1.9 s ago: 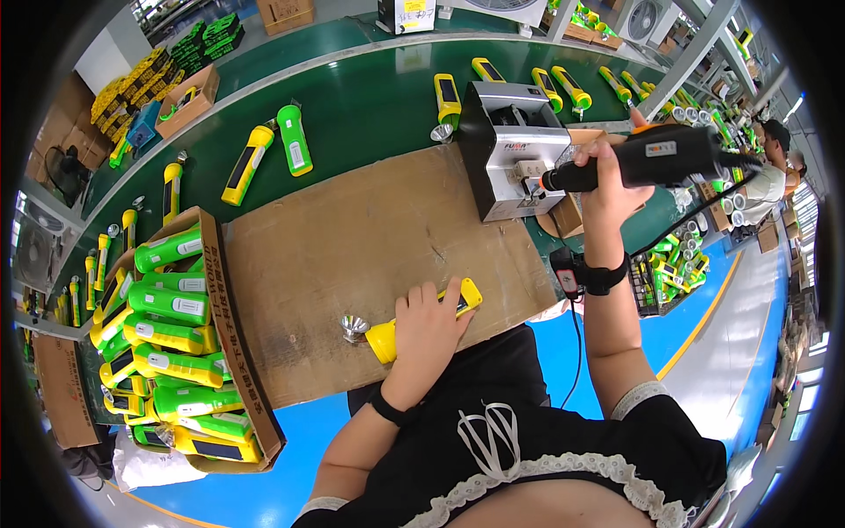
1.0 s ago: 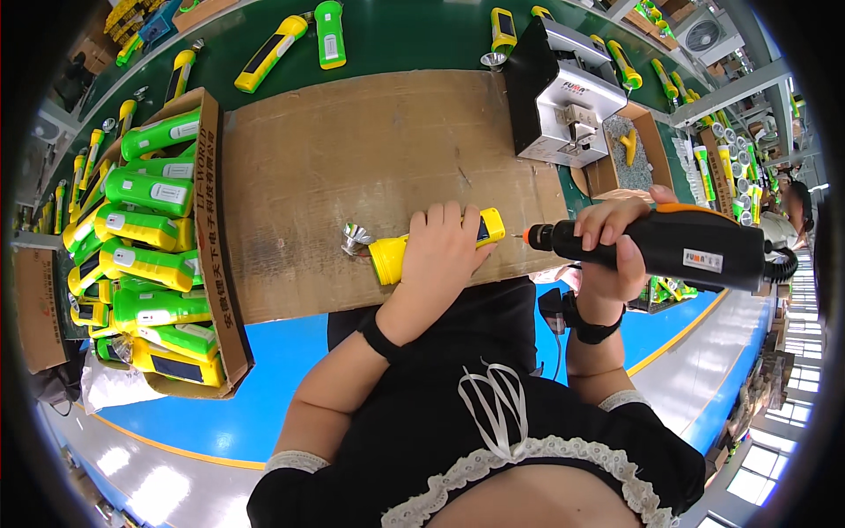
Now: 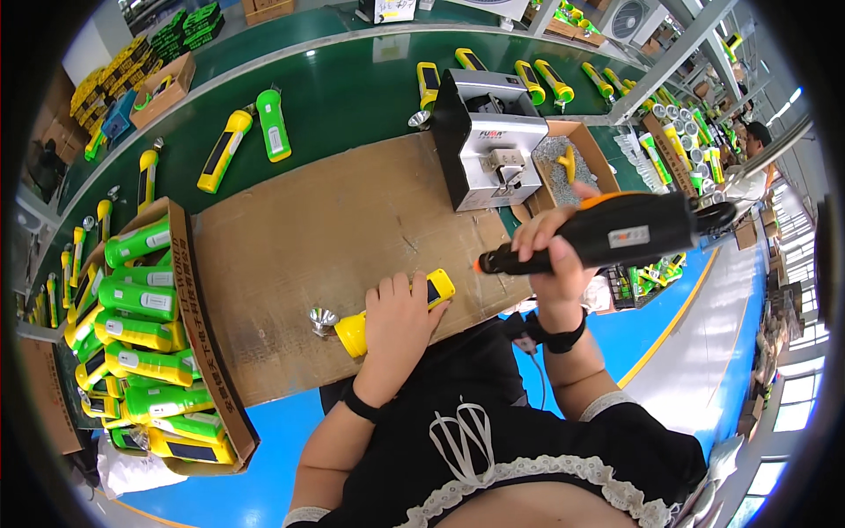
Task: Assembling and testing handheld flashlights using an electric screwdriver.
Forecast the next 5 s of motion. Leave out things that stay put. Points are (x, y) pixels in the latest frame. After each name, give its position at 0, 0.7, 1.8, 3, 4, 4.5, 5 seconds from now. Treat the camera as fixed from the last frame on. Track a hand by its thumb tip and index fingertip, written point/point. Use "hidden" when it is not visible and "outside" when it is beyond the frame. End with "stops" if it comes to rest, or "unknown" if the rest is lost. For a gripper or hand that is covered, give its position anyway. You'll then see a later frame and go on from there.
black electric screwdriver: (601, 234) (604, 130) (514, 250) (516, 280) (599, 241) (634, 235) (637, 162)
yellow and green solar flashlight: (396, 312) (396, 310) (424, 306) (441, 312) (438, 294) stops
left hand: (443, 306)/(421, 279) (379, 343)/(355, 313) (425, 327)/(402, 293) (430, 348)/(428, 319) (431, 302)/(427, 293) (407, 303)/(404, 299) (416, 307)/(404, 302)
right hand: (550, 241)/(576, 181) (564, 131)/(575, 100) (437, 280)/(453, 211) (481, 314)/(475, 238) (568, 262)/(569, 180) (588, 251)/(593, 170) (590, 149)/(613, 121)

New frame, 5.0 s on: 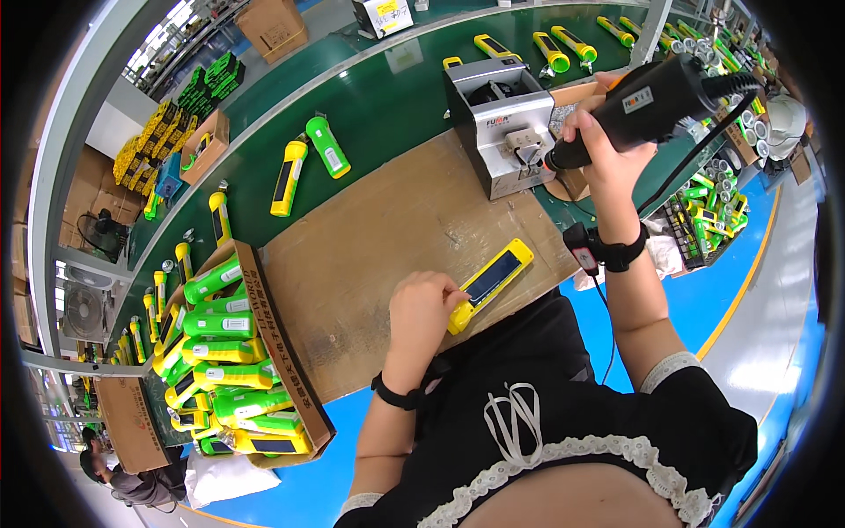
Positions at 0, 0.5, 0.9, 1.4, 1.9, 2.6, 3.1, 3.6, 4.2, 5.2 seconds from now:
black electric screwdriver: (634, 112) (576, 78) (611, 161) (563, 302) (544, 281) (531, 251) (484, 210) (483, 234) (559, 215) (509, 224)
yellow and green solar flashlight: (487, 284) (487, 282) (490, 281) (493, 279) (490, 279) (484, 290) (488, 291) (465, 302) (453, 290) (465, 283)
left hand: (464, 296)/(452, 294) (465, 296)/(450, 293) (480, 321)/(456, 293) (479, 313)/(457, 289) (481, 313)/(456, 288) (481, 310)/(454, 287) (474, 321)/(456, 292) (464, 320)/(440, 295) (455, 317)/(438, 284) (466, 302)/(440, 275)
right hand: (579, 113)/(597, 76) (536, 98)/(541, 65) (580, 178)/(575, 120) (522, 320)/(541, 248) (487, 304)/(493, 250) (475, 274)/(487, 201) (443, 265)/(432, 223) (438, 279)/(428, 219) (521, 259)/(522, 186) (449, 260)/(457, 204)

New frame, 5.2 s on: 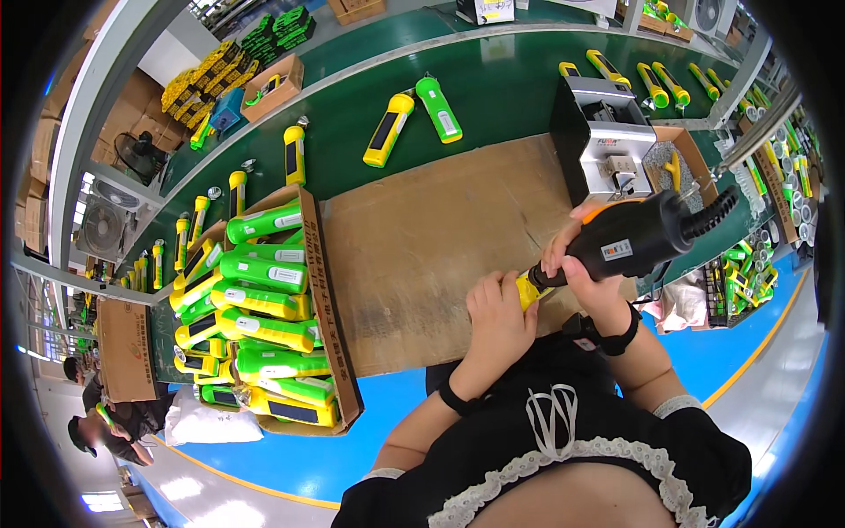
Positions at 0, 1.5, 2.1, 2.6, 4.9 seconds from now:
black electric screwdriver: (618, 243) (689, 262) (664, 276) (673, 279) (699, 264)
yellow and green solar flashlight: (531, 286) (522, 261) (506, 192) (518, 96) (518, 96)
yellow and green solar flashlight: (388, 129) (388, 129) (388, 129) (390, 129) (374, 257)
green and yellow solar flashlight: (438, 110) (438, 110) (438, 110) (430, 103) (436, 214)
left hand: (531, 305)/(515, 273) (493, 306)/(468, 287) (502, 230)/(466, 228) (442, 127)/(407, 125) (173, 388)/(151, 385)
right hand: (555, 262)/(574, 210) (656, 288)/(668, 217) (631, 287)/(657, 240) (641, 293)/(661, 245) (673, 256)/(695, 245)

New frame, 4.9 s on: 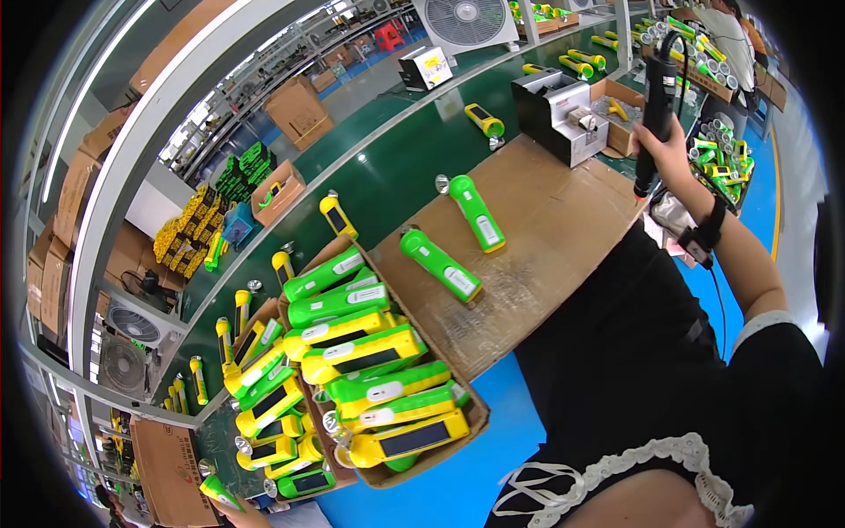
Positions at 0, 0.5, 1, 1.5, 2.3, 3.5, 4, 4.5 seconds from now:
black electric screwdriver: (655, 119) (613, 53) (585, 62) (637, 78) (610, 134) (621, 125) (619, 57) (601, 59)
yellow and green solar flashlight: (222, 495) (547, 277) (562, 223) (593, 238) (591, 230) (597, 222) (576, 226) (576, 225)
left hand: (240, 496)/(211, 495) (566, 285)/(548, 256) (539, 222)/(539, 198) (579, 258)/(568, 229) (599, 253)/(574, 233) (602, 245)/(581, 225) (579, 254)/(556, 234) (577, 252)/(555, 232)
right hand: (638, 126)/(646, 114) (595, 64)/(594, 45) (571, 85)/(573, 66) (621, 91)/(604, 64) (610, 148)/(587, 105) (612, 161)/(588, 112) (598, 65)/(600, 39) (586, 75)/(578, 52)

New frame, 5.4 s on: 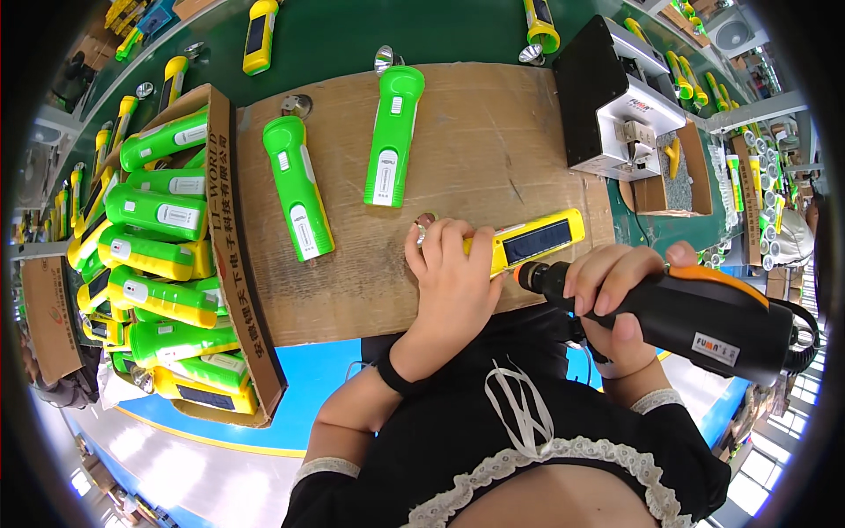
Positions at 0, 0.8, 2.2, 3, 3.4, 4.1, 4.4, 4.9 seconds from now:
black electric screwdriver: (673, 314) (713, 292) (691, 238) (707, 315) (689, 310) (727, 327) (687, 311) (696, 269)
yellow and green solar flashlight: (523, 244) (525, 249) (512, 252) (515, 254) (512, 255) (545, 237) (569, 78) (523, 7)
left hand: (496, 272)/(491, 234) (488, 271)/(492, 232) (540, 270)/(544, 233) (538, 269)/(542, 232) (540, 271)/(543, 233) (551, 261)/(564, 218) (547, 109)/(567, 101) (499, 37)/(510, 33)
right hand: (610, 326)/(677, 244) (673, 303)/(711, 203) (643, 265)/(668, 201) (669, 321)/(722, 272) (620, 300)/(669, 258) (685, 315)/(725, 263) (643, 289)/(684, 253) (663, 247)/(696, 219)

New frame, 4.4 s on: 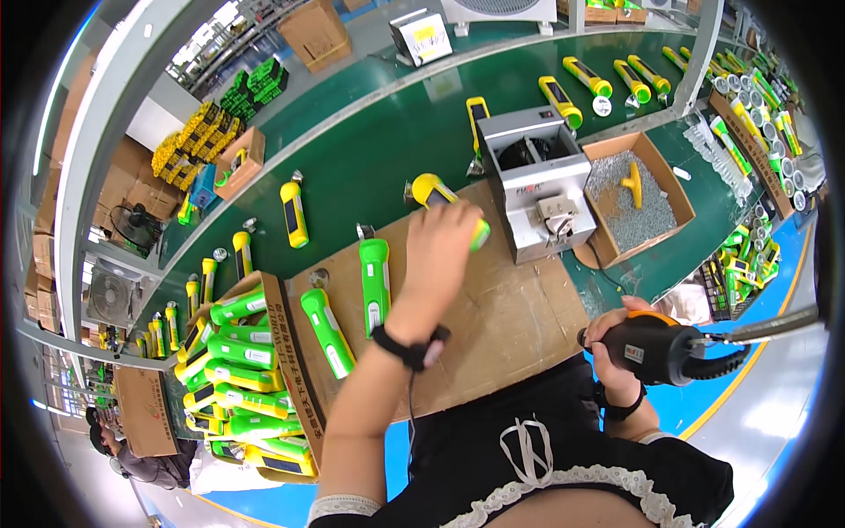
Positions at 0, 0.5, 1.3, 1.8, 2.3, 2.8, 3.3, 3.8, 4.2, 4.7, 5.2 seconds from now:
black electric screwdriver: (647, 348) (650, 301) (606, 144) (621, 348) (573, 255) (549, 251) (521, 226) (533, 236) (659, 201) (617, 224) (543, 301)
green and yellow solar flashlight: (376, 285) (376, 285) (443, 332) (453, 326) (441, 304) (438, 303) (441, 308) stops
yellow and green solar flashlight: (450, 210) (432, 142) (431, 151) stops
left hand: (460, 232)/(475, 216) (431, 174)/(441, 162) (462, 340)/(465, 312) (486, 314)/(473, 296) (459, 272)/(453, 278) (462, 277)/(453, 282) (466, 282)/(458, 287) (464, 283)/(458, 286) (474, 293)/(463, 288) (488, 316)/(481, 286) (488, 316)/(481, 287)
right hand: (587, 346)/(624, 295) (598, 300)/(632, 252) (568, 173)/(576, 124) (574, 366)/(609, 275) (534, 263)/(568, 185) (516, 257)/(544, 178) (486, 251)/(498, 204) (495, 255)/(516, 193) (616, 184)/(657, 132) (586, 229)/(607, 153) (519, 325)/(561, 243)

